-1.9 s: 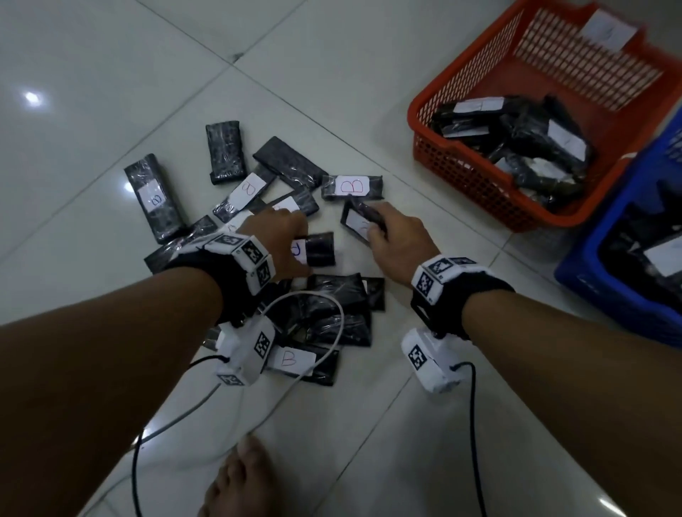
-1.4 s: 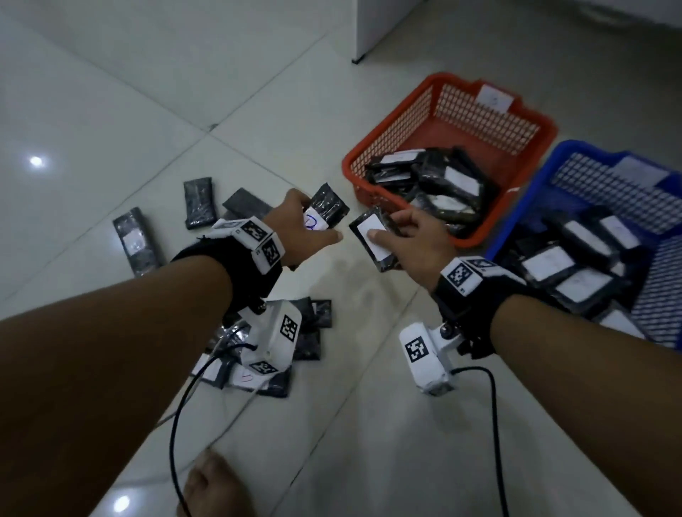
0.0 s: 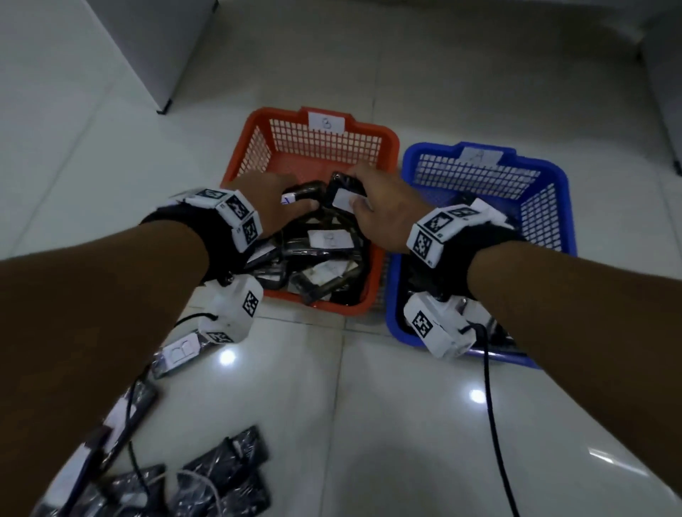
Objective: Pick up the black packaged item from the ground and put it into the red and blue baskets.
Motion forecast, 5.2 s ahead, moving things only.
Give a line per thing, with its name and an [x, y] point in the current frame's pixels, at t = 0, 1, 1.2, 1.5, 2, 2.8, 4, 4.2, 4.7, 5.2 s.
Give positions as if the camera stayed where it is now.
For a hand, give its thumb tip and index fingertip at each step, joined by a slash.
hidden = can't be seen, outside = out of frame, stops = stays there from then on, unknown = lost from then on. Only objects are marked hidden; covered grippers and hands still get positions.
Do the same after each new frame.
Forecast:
black packet with white label: [303, 194] [268, 184] [268, 184] [268, 184] [268, 184] [268, 184] [268, 184] [268, 184] [268, 184] hidden
black packet with white label: hidden [115, 422] [119, 415] [136, 403] [156, 314] [284, 206] [255, 236] stops
black packet labeled B: [181, 351] [173, 356] [173, 351] [199, 347] [228, 298] [334, 206] hidden hidden hidden hidden
black packet labeled B: [86, 388] [86, 388] [86, 388] [86, 388] hidden hidden [101, 386] [109, 375] [105, 359] [180, 278]
wide black packet labeled B: [91, 372] [91, 372] [91, 372] [91, 372] [91, 372] hidden [93, 359] [100, 355] [146, 337] [232, 241]
left hand: [314, 202]/[295, 198] [98, 453]/[93, 436] [101, 443]/[88, 424] [141, 422]/[115, 400] [172, 320]/[160, 325] [297, 218]/[283, 211] [59, 446]/[44, 432] [79, 419]/[61, 405] [77, 399]/[69, 395] [175, 290]/[175, 295]
right hand: [350, 195]/[342, 177] [157, 372]/[153, 357] [155, 369]/[149, 345] [186, 375]/[178, 346] [206, 335]/[206, 306] [338, 212]/[326, 201] [97, 391]/[92, 364] [106, 380]/[92, 355] [147, 359]/[143, 340] [208, 267]/[226, 247]

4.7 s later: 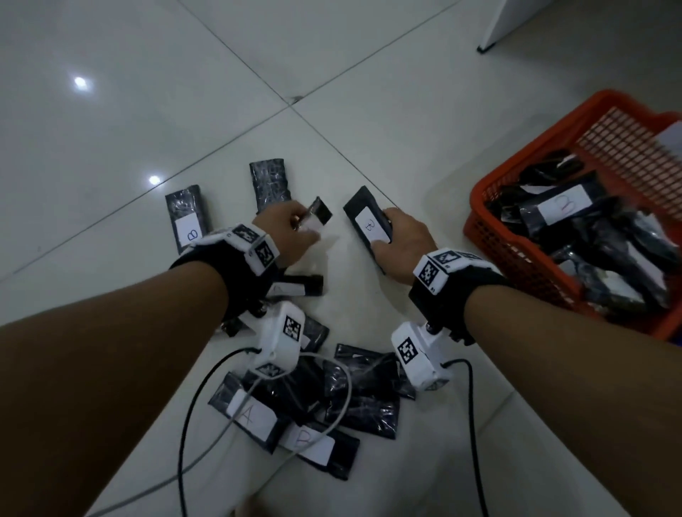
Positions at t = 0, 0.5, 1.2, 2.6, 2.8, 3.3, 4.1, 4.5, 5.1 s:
black packet labeled B: [313, 217] [479, 197] [603, 193] hidden hidden hidden hidden hidden hidden
wide black packet labeled B: [370, 223] [584, 191] [664, 222] hidden hidden [640, 231] stops
long black packet labeled B: [188, 220] [188, 220] hidden [201, 218] [222, 201] [346, 174] [615, 210] [629, 189] [629, 189]
black packet with white label: [270, 183] [270, 183] hidden [257, 185] [284, 185] [435, 190] outside hidden hidden
left hand: [317, 231]/[310, 223] [512, 197]/[499, 203] [603, 204]/[629, 164] [213, 221]/[180, 213] [228, 210]/[206, 217] [382, 173]/[358, 184] outside [549, 221]/[545, 177] [234, 331]/[229, 300]
right hand: [379, 240]/[378, 223] [592, 197]/[603, 190] outside [264, 206]/[265, 178] [290, 181]/[287, 177] [431, 191]/[446, 182] outside outside [307, 271]/[306, 247]

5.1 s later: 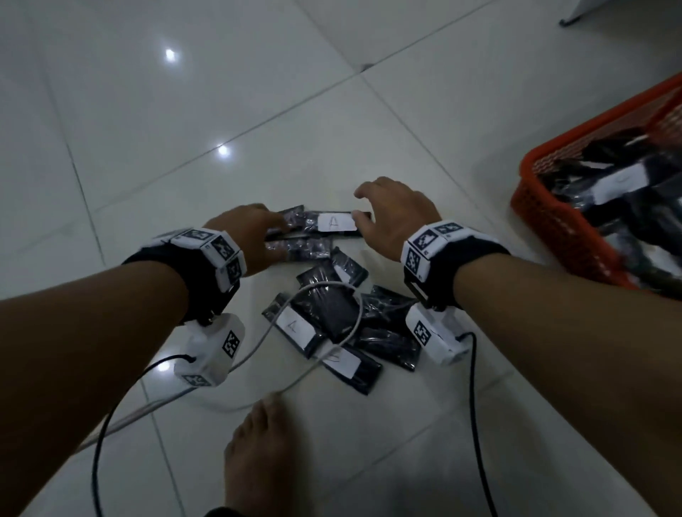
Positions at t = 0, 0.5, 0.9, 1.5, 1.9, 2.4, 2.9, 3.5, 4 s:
black packet labeled A: [332, 222] [349, 216] [466, 170] outside outside hidden hidden hidden hidden
black packet labeled A: [298, 249] [314, 231] [373, 199] outside outside hidden hidden hidden hidden
black packet labeled B: [289, 219] [289, 219] [289, 219] [289, 219] [289, 219] [289, 219] [289, 219] [296, 208] [316, 189]
black packet with white label: [347, 268] [347, 268] [347, 268] [347, 268] [347, 268] [347, 268] [347, 268] [357, 279] [370, 232]
left hand: [289, 252]/[287, 230] [301, 236]/[301, 234] [405, 164]/[403, 195] outside outside outside [305, 224]/[297, 203] [295, 227]/[291, 201] [319, 200]/[308, 200]
right hand: [355, 211]/[356, 192] [356, 225]/[361, 212] [443, 198]/[465, 174] outside outside outside [391, 208]/[396, 195] [355, 267]/[343, 252] [383, 250]/[376, 235]

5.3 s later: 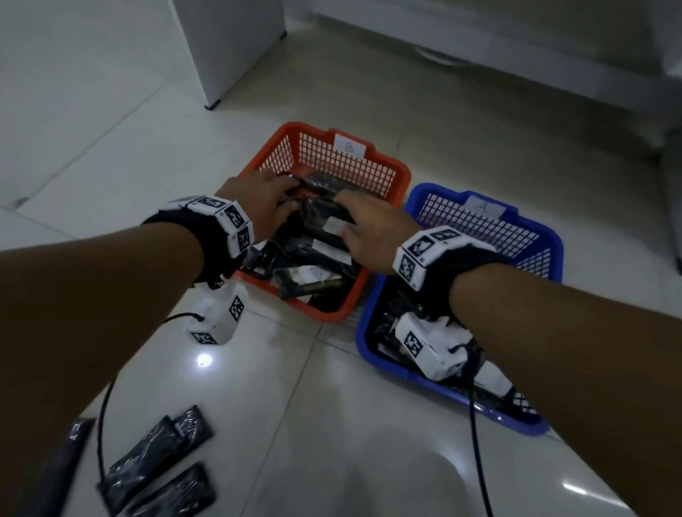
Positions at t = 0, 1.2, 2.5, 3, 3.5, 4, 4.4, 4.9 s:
black packet labeled B: [292, 190] [260, 221] stops
black packet with white label: [139, 465] [152, 437] [268, 197] [293, 198] [483, 272] hidden hidden hidden
black packet with white label: [191, 427] [189, 431] [382, 229] [334, 215] stops
wide black packet with white label: [59, 469] [59, 469] [59, 469] [59, 469] [59, 469] [59, 469] [59, 469] [36, 493]
left hand: [293, 204]/[294, 182] [147, 471]/[140, 434] [291, 199]/[270, 199] [313, 201]/[296, 195] [484, 281]/[474, 274] [439, 264]/[437, 225] [86, 364]/[74, 317] outside
right hand: [343, 226]/[329, 203] [188, 447]/[163, 403] [379, 230]/[379, 217] [341, 224]/[341, 195] [543, 314]/[553, 317] [497, 273]/[515, 250] [187, 323]/[194, 279] [62, 495]/outside

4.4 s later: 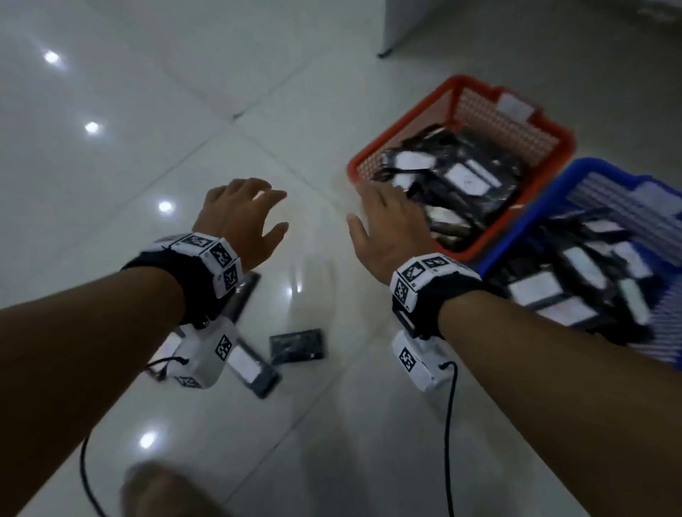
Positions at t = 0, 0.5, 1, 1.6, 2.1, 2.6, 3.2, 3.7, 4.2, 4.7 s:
black packet labeled A: [164, 353] [168, 337] [176, 286] [319, 218] [583, 222] [551, 225] stops
wide black packet with white label: [241, 295] [219, 307] [239, 264] [384, 192] [661, 239] hidden hidden hidden hidden hidden
black packet labeled B: [249, 367] [249, 367] [249, 367] [249, 367] [249, 367] [249, 367] [249, 367] [261, 367] [290, 270] [408, 177]
black packet labeled B: [297, 346] [297, 346] [297, 346] [297, 346] [297, 346] [297, 346] [297, 346] [290, 340] [342, 288] [476, 180]
left hand: [285, 226]/[281, 194] [183, 347]/[171, 319] [198, 287]/[191, 282] [337, 185]/[336, 219] [595, 239]/[577, 232] [536, 239]/[536, 211] [248, 374]/[255, 335] [259, 373]/[251, 351] [305, 279]/[293, 277] [414, 186]/[407, 183]
right hand: [349, 219]/[359, 190] [238, 312]/[207, 295] [226, 258]/[235, 263] [376, 196]/[390, 192] [655, 246]/[663, 234] [607, 254]/[628, 216] [301, 323]/[298, 293] [288, 352]/[285, 329] [334, 268]/[336, 278] [478, 180]/[484, 172]

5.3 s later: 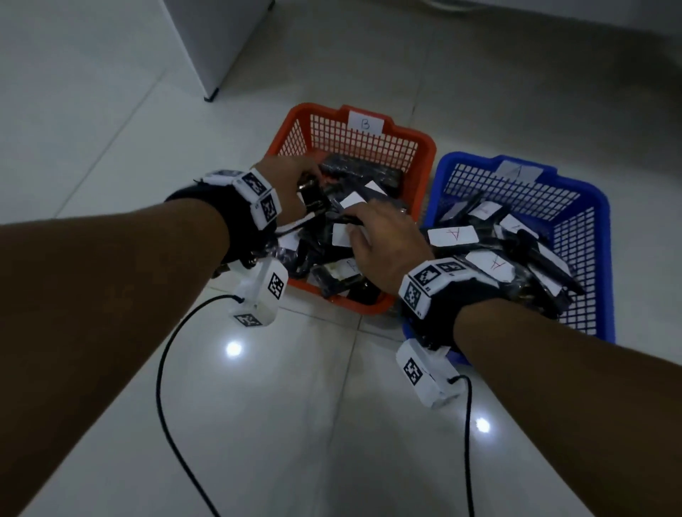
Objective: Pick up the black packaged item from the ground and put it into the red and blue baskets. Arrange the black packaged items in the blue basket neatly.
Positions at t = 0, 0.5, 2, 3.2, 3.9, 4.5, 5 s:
black packet labeled A: hidden hidden [523, 229] [568, 208] [590, 205] [595, 208] [550, 207]
black packet labeled A: hidden hidden [489, 210] [503, 219] [550, 227] [562, 231] [549, 243]
left hand: [308, 201]/[322, 180] [311, 190]/[325, 182] [495, 206]/[480, 194] [525, 218]/[487, 229] [564, 223]/[539, 219] [570, 243]/[544, 235] [539, 241]/[534, 231]
right hand: [353, 227]/[348, 218] [395, 213]/[393, 198] [536, 212]/[531, 213] [577, 185]/[570, 182] [606, 181]/[602, 178] [612, 186]/[609, 181] [564, 201]/[542, 189]

